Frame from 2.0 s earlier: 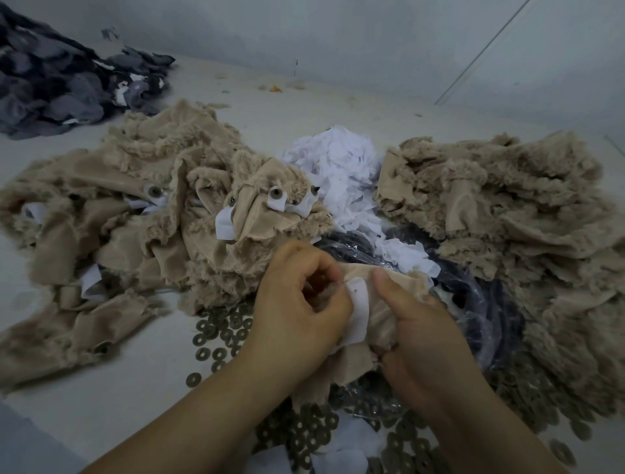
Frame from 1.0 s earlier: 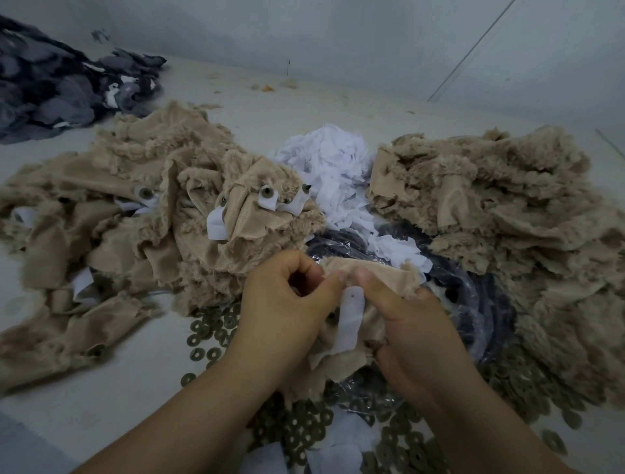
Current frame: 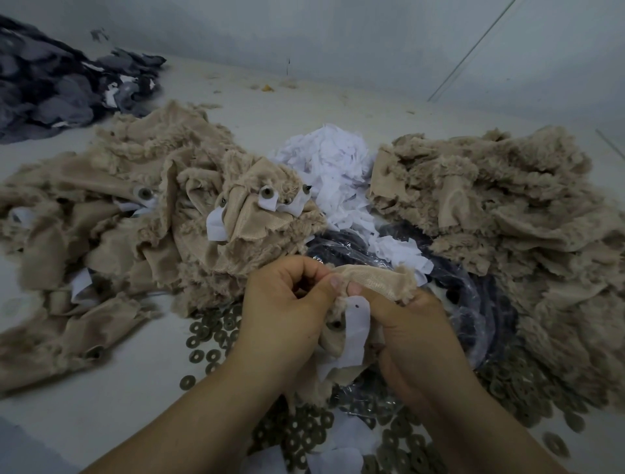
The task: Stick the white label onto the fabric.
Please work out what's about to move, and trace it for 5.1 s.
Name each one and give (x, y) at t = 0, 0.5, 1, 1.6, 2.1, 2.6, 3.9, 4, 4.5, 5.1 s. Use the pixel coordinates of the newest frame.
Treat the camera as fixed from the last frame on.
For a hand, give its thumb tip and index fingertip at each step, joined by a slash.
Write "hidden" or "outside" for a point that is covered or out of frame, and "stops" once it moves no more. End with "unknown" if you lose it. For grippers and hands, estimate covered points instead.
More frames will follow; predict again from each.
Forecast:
beige plush fabric piece with label: (353, 325) (356, 326) (350, 327) (350, 325) (351, 324) (349, 324) (354, 324) (355, 324) (362, 324) (367, 324)
white label strip: (354, 335) (356, 336) (350, 335) (347, 320) (346, 319) (346, 318) (350, 319) (350, 319) (350, 314) (357, 316)
left hand: (335, 274)/(338, 285) (336, 274)/(339, 286) (338, 278)/(339, 278) (349, 286)/(343, 289) (342, 282)/(336, 288) (336, 279)/(340, 286) (344, 287)/(344, 294) (340, 285)/(343, 294) (341, 280)/(336, 294) (349, 279)/(344, 293)
right hand: (353, 287)/(339, 281) (352, 288)/(342, 286) (350, 287)/(347, 287) (347, 287)/(343, 287) (347, 286)/(343, 286) (348, 289)/(343, 280) (353, 287)/(346, 282) (353, 288)/(345, 281) (356, 283)/(347, 292) (360, 280)/(354, 286)

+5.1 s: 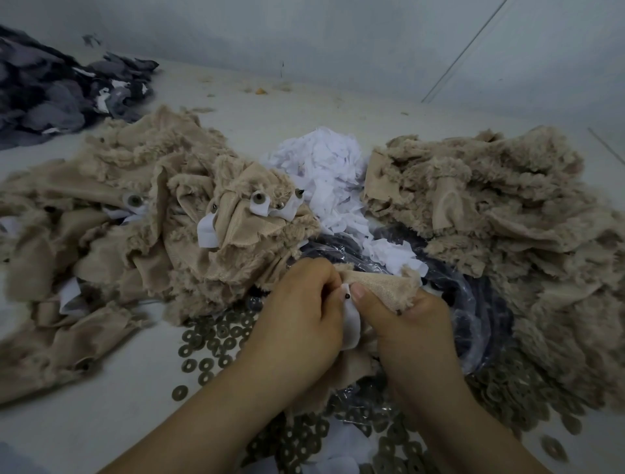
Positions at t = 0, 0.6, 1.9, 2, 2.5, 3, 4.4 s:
beige plush fabric piece with label: (361, 330) (364, 331) (339, 310) (337, 312) (334, 310) (333, 310) (350, 330)
white label strip: (351, 323) (353, 323) (354, 320) (352, 321) (350, 321) (351, 322) (338, 340)
left hand: (342, 284)/(337, 299) (339, 299)/(345, 299) (306, 419)/(297, 404) (301, 426)/(297, 398) (292, 401)/(278, 384) (278, 375)/(279, 390) (330, 308)/(337, 297)
right hand: (353, 285)/(347, 292) (355, 284)/(349, 290) (355, 285)/(360, 283) (353, 287)/(357, 284) (353, 289)/(357, 281) (353, 289)/(356, 281) (339, 297)/(336, 294)

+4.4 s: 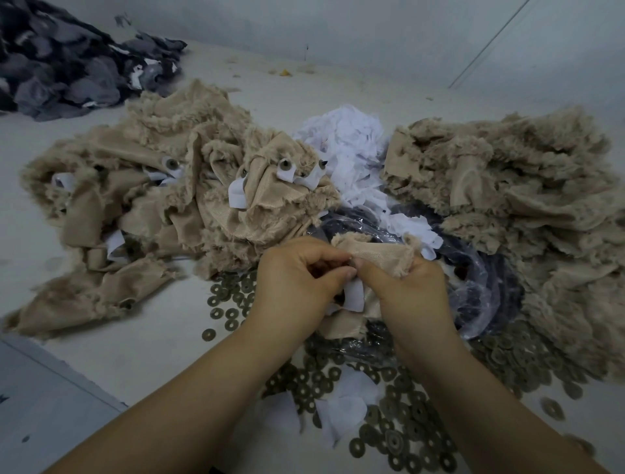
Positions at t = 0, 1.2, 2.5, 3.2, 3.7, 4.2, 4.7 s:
beige plush fabric piece with label: (365, 286) (372, 278) (352, 272) (348, 268) (344, 270) (345, 270) (360, 229)
white label strip: (353, 295) (366, 287) (358, 253) (361, 246) (355, 241) (362, 238) (382, 222)
small olive washer: (350, 262) (368, 259) (355, 222) hidden hidden hidden (374, 198)
left hand: (348, 266)/(355, 254) (366, 261)/(359, 239) (324, 221)/(336, 233) (324, 213)/(333, 225) (321, 210)/(330, 223) (315, 200)/(330, 217) (376, 247)/(384, 176)
right hand: (357, 258)/(354, 254) (377, 242)/(363, 241) (372, 244)/(358, 227) (355, 260)/(350, 227) (356, 243)/(350, 267) (351, 253)/(351, 259) (358, 247)/(348, 210)

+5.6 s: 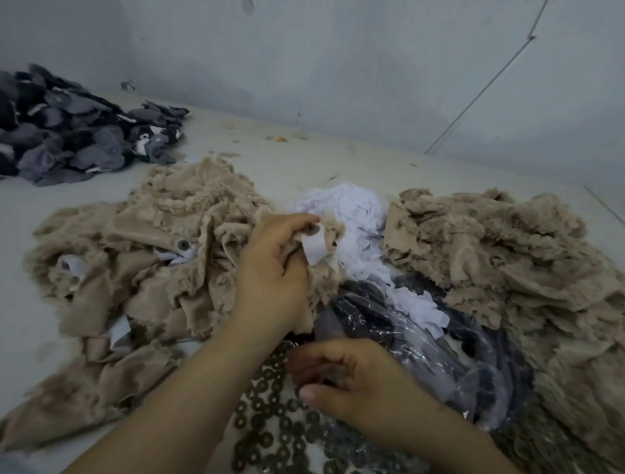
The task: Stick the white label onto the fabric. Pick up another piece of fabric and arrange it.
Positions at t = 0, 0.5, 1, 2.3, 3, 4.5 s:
beige plush fabric piece with label: (318, 269) (273, 238) (297, 250) stops
beige plush fabric piece: hidden hidden (462, 251) (422, 288) (411, 289) (386, 334)
furry beige fabric piece: hidden hidden hidden (480, 276) (457, 268) (467, 293)
clear plastic bag of dark parts: (430, 357) (429, 348) (417, 372) (419, 433) stops
left hand: (294, 242)/(321, 216) (317, 249)/(292, 222) (373, 303)/(372, 284) (393, 294)/(412, 305) (389, 275)/(400, 278) (339, 327)/(367, 337)
right hand: (303, 386)/(291, 363) (330, 333)/(320, 324) (429, 297)/(436, 267) (409, 298)/(423, 263) (446, 305)/(463, 274) (408, 301)/(375, 304)

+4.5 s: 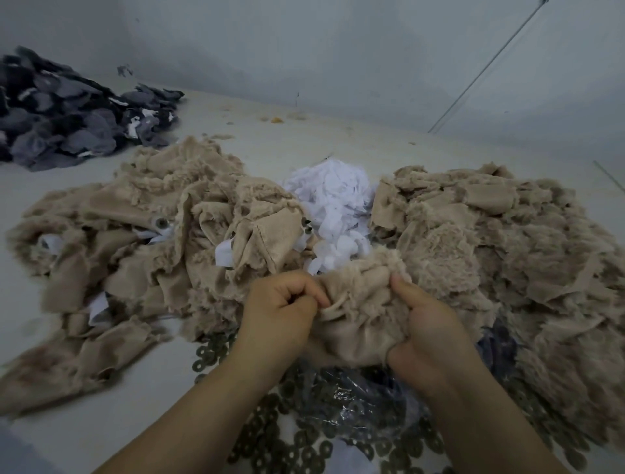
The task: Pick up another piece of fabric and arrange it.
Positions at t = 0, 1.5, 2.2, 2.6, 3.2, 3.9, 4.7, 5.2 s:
beige plush fabric piece: (359, 308) (339, 325) (345, 306) (336, 321) (341, 327) (348, 326) (354, 328) (361, 330)
furry beige fabric piece: (444, 266) (444, 266) (444, 266) (444, 266) (444, 266) (444, 266) (447, 252) (482, 250)
clear plastic bag of dark parts: (371, 386) (371, 386) (371, 386) (371, 386) (371, 386) (393, 374) (421, 358) (421, 358)
left hand: (310, 301)/(334, 310) (310, 271)/(314, 266) (326, 267)/(300, 297) (330, 270)/(307, 311) (327, 269)/(316, 300) (327, 277)/(325, 301) (340, 283)/(341, 309) (348, 286)/(348, 311)
right hand: (386, 276)/(354, 280) (354, 286)/(332, 287) (411, 267)/(350, 272) (346, 284)/(318, 280) (351, 287)/(328, 282) (392, 302)/(398, 328) (428, 312)/(422, 276) (458, 307)/(479, 294)

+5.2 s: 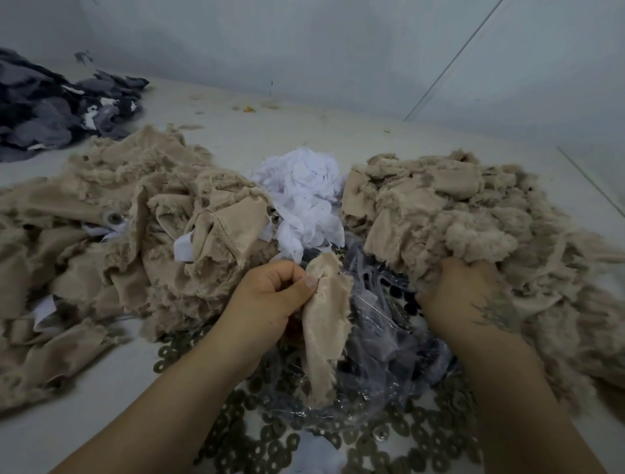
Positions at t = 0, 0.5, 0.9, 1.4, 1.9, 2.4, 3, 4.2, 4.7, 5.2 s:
beige plush fabric piece: (325, 321) (331, 323) (331, 322) (332, 314) (339, 311) (332, 311) (340, 315) (333, 314) (341, 314) (345, 314)
left hand: (313, 277)/(312, 302) (324, 282)/(322, 308) (321, 282)/(321, 307) (319, 265)/(323, 285) (326, 277)/(322, 285) (323, 278)/(312, 287) (318, 269)/(323, 280) (317, 268)/(320, 282) (324, 278)/(329, 274) (333, 286)/(333, 271)
right hand: (426, 292)/(446, 279) (407, 305)/(410, 304) (401, 303)/(412, 299) (346, 308)/(342, 325) (330, 288)/(322, 275) (342, 274)/(346, 295) (333, 268)/(350, 288) (330, 273)/(343, 291) (336, 273)/(346, 281) (336, 278)/(341, 277)

